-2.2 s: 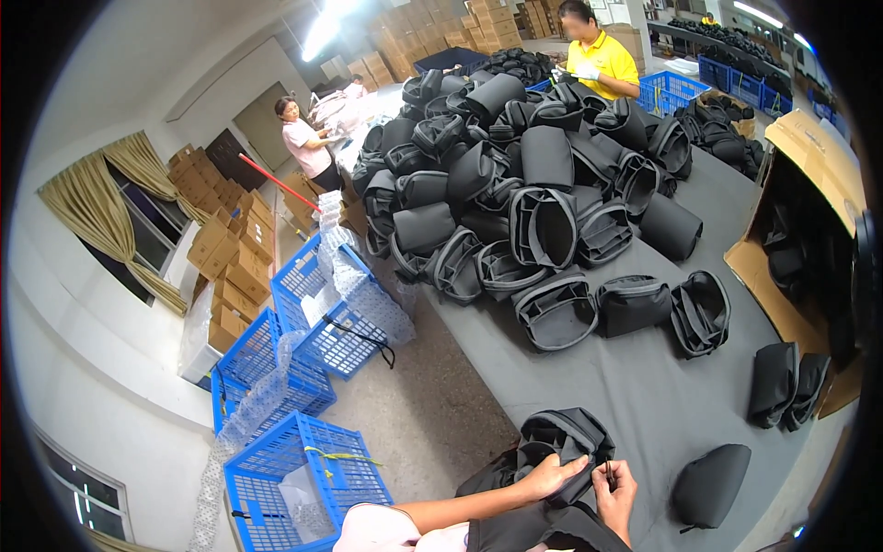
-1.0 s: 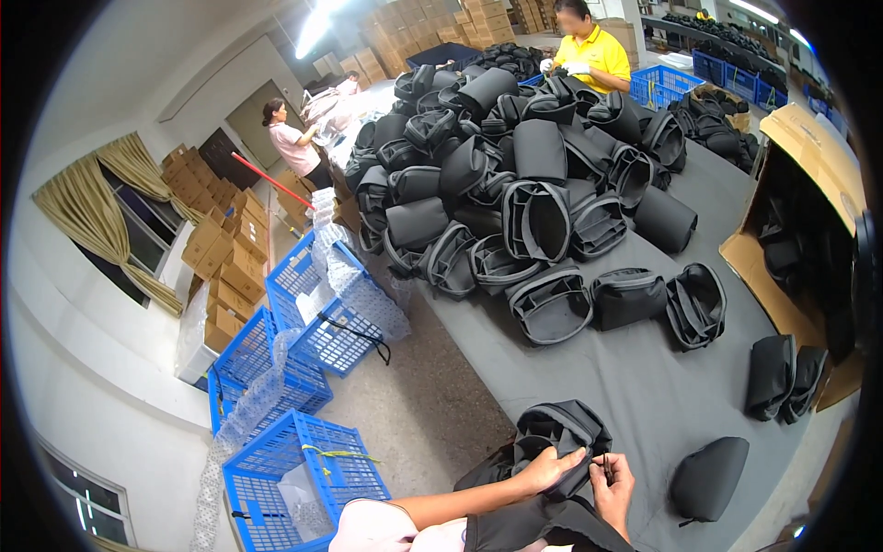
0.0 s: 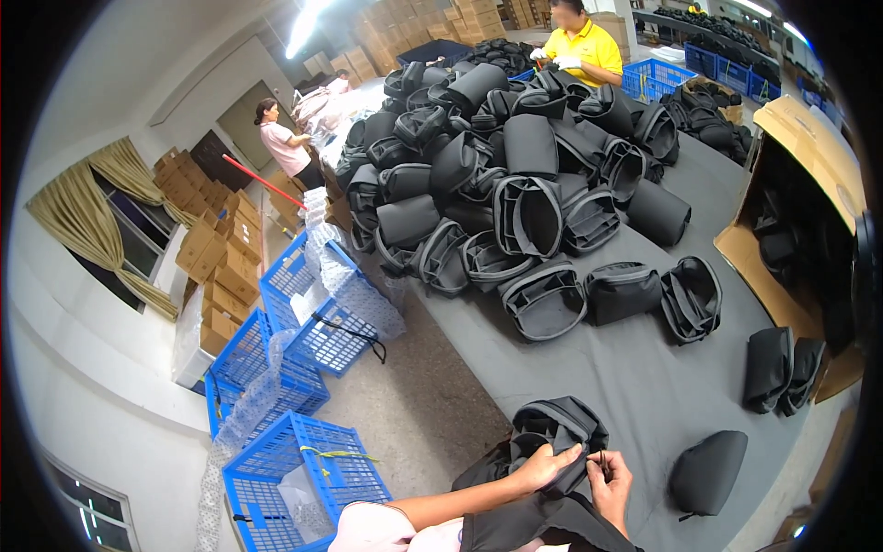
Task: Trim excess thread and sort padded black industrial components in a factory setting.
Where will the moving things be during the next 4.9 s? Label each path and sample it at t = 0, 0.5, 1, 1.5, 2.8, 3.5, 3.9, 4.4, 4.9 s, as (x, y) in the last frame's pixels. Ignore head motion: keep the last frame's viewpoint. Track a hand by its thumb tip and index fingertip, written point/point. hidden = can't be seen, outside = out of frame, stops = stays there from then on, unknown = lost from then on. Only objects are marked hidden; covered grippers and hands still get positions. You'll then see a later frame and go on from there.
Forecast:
right hand: (590, 465)/(592, 462) (589, 466)/(592, 457) (590, 466)/(591, 459) (590, 465)/(590, 461) (588, 452)/(593, 442) (590, 455)/(595, 453) stops

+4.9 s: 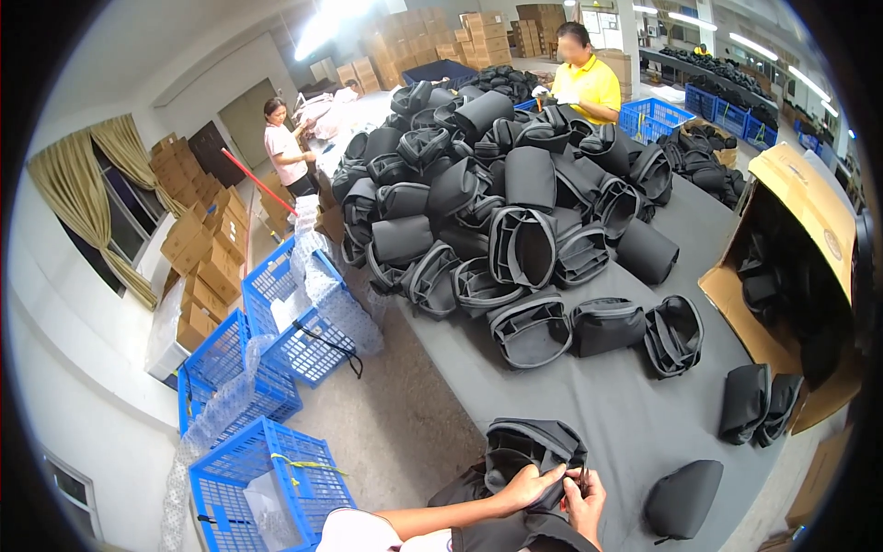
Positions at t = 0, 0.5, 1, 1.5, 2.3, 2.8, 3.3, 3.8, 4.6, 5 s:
black padded zip pouch: (535, 455) (535, 455) (535, 454) (533, 456) (565, 446) (564, 446) (561, 451) (559, 449) (556, 457) (555, 456)
small thread snips: (582, 480) (582, 480) (577, 479) (577, 483) (603, 472) (599, 472) (596, 473) (608, 468) (616, 466) (608, 474)
left hand: (566, 465)/(531, 491) (565, 464)/(530, 491) (567, 465)/(532, 492) (564, 469)/(536, 495) (577, 459)/(577, 466) (579, 465)/(582, 468) (576, 469)/(580, 472) (577, 467)/(574, 474) (596, 475)/(566, 488) (594, 462)/(567, 487)
right hand: (566, 481)/(569, 476) (566, 482)/(572, 473) (566, 482)/(571, 471) (567, 483)/(571, 470) (600, 479)/(610, 465) (597, 479)/(604, 465) (593, 482)/(602, 467) (597, 474)/(609, 459) (603, 466)/(605, 465) (600, 472)/(599, 469)

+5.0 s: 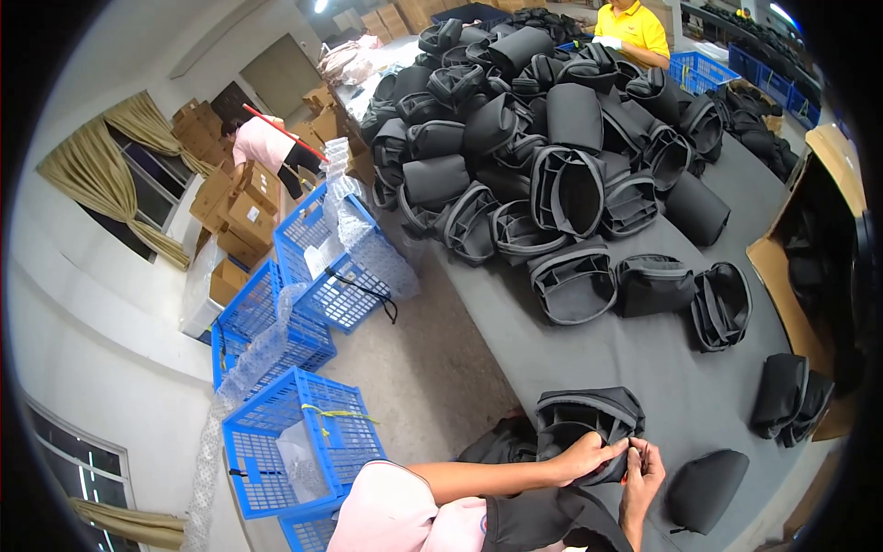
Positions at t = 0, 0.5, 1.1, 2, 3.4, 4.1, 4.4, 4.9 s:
black padded zip pouch: (589, 428) (591, 426) (599, 404) (604, 414) (616, 405) (616, 378) (611, 396) (607, 394)
small thread snips: (640, 454) (644, 459) (640, 466) (654, 474) (624, 471) (626, 457) (633, 465) (625, 460)
left hand: (628, 440)/(597, 464) (632, 437)/(612, 460) (622, 400)/(617, 417) (616, 422)/(615, 434) (602, 428)/(598, 412) (597, 435)/(597, 438) (606, 443)/(605, 434) (606, 444)/(606, 431)
right hand: (633, 450)/(632, 447) (635, 452)/(635, 451) (628, 464)/(645, 452) (639, 469)/(652, 458) (605, 464)/(616, 450) (616, 461)/(628, 451) (619, 463)/(631, 455) (611, 457)/(619, 452)

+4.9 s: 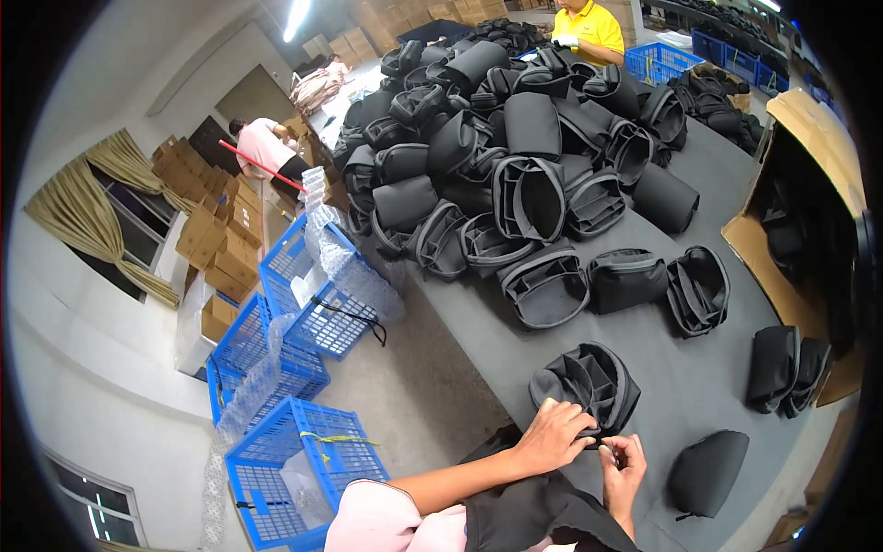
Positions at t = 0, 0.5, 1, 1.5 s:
black padded zip pouch: (586, 391) (587, 392) (589, 406) (609, 394)
small thread snips: (614, 453) (608, 456) (620, 457) (643, 445)
left hand: (591, 439)/(590, 426) (588, 438)/(586, 429) (596, 432)/(591, 418) (633, 393)/(634, 362)
right hand: (600, 451)/(607, 446) (594, 456)/(598, 451) (605, 452)/(611, 455) (631, 442)/(630, 443)

